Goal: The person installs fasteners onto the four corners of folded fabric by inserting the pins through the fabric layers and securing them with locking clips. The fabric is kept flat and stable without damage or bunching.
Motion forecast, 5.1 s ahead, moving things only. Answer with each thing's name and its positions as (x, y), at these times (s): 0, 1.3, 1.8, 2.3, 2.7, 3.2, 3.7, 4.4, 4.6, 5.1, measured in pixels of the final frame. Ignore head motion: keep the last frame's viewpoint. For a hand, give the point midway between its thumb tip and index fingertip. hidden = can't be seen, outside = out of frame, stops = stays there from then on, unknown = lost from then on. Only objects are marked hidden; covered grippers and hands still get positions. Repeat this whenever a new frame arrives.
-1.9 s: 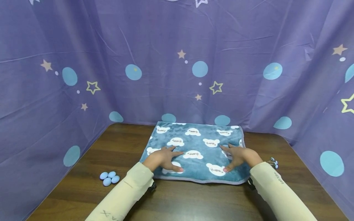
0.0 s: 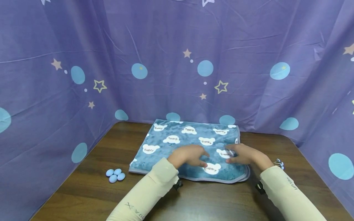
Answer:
small blue-headed pin: hidden hidden hidden hidden hidden hidden (273, 159) (254, 147) (245, 144) (230, 141)
left hand: (205, 162) (235, 176) (230, 167) (228, 153) (223, 149) (216, 144) (217, 146) (213, 137) (211, 136) (208, 135)
right hand: (221, 155) (264, 155) (267, 157) (269, 159) (270, 158) (273, 160) (269, 160) (249, 148) (241, 145) (226, 142)

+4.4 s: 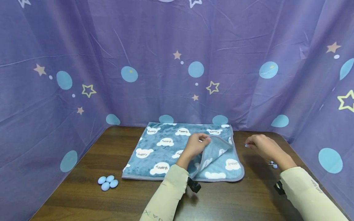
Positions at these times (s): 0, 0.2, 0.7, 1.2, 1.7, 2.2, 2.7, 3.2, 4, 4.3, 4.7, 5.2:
small blue-headed pin: (247, 145) (238, 144) (223, 141) (215, 140) (212, 139) (211, 138) (212, 138) hidden hidden hidden hidden hidden
left hand: (206, 138) (205, 137) (202, 136) (202, 135) (204, 136) (204, 138) (204, 137) (205, 135) (173, 143) (150, 156) (126, 167) (109, 178)
right hand: (242, 147) (234, 144) (219, 142) (211, 141) (209, 140) (207, 139) (207, 135) (209, 137) stops

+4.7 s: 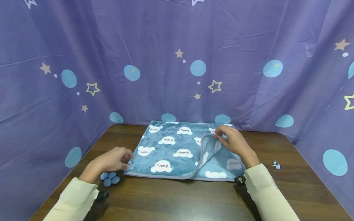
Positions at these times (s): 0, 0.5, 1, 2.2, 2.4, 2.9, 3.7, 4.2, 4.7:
round light blue locking clip: (112, 175) (112, 175) (113, 173) (124, 149) (135, 141) (168, 134) (202, 128) (207, 130) (207, 131)
left hand: (127, 164) (111, 175) (111, 173) (122, 150) (132, 142) (166, 134) (199, 127) (203, 129) (203, 130)

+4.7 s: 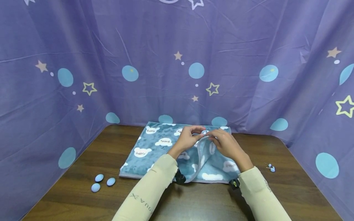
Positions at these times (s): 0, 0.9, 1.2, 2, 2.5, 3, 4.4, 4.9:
small blue-headed pin: hidden hidden hidden (194, 124) (184, 126) (173, 128) stops
small blue-headed pin: hidden hidden hidden hidden hidden (269, 165) (263, 163) (251, 160)
left hand: (201, 132) (202, 135) (202, 142) (187, 129) (173, 128) (165, 133) (205, 169) (221, 177)
right hand: (203, 137) (207, 137) (208, 138) (222, 143) (249, 157) (264, 168) (259, 165) (248, 161)

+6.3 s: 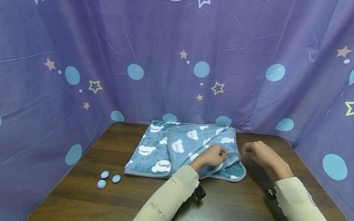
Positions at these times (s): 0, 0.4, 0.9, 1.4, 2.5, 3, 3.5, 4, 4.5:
small blue-headed pin: (244, 152) (238, 143) (228, 136) (221, 135) (221, 132) hidden hidden hidden hidden
left hand: (224, 156) (215, 141) (209, 131) (209, 124) (214, 128) (202, 138) (169, 150) (146, 160) (123, 173)
right hand: (241, 153) (235, 144) (224, 135) (216, 136) (218, 128) (218, 132) stops

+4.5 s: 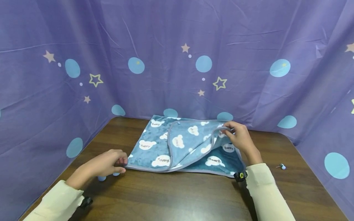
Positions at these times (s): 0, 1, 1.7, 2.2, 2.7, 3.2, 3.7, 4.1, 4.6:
round light blue locking clip: (116, 173) (123, 156) (154, 138) (173, 130) (190, 126) (206, 125) (212, 125) (214, 127) (215, 128)
left hand: (122, 168) (121, 156) (151, 139) (170, 131) (188, 125) (203, 124) (209, 124) (211, 126) (212, 127)

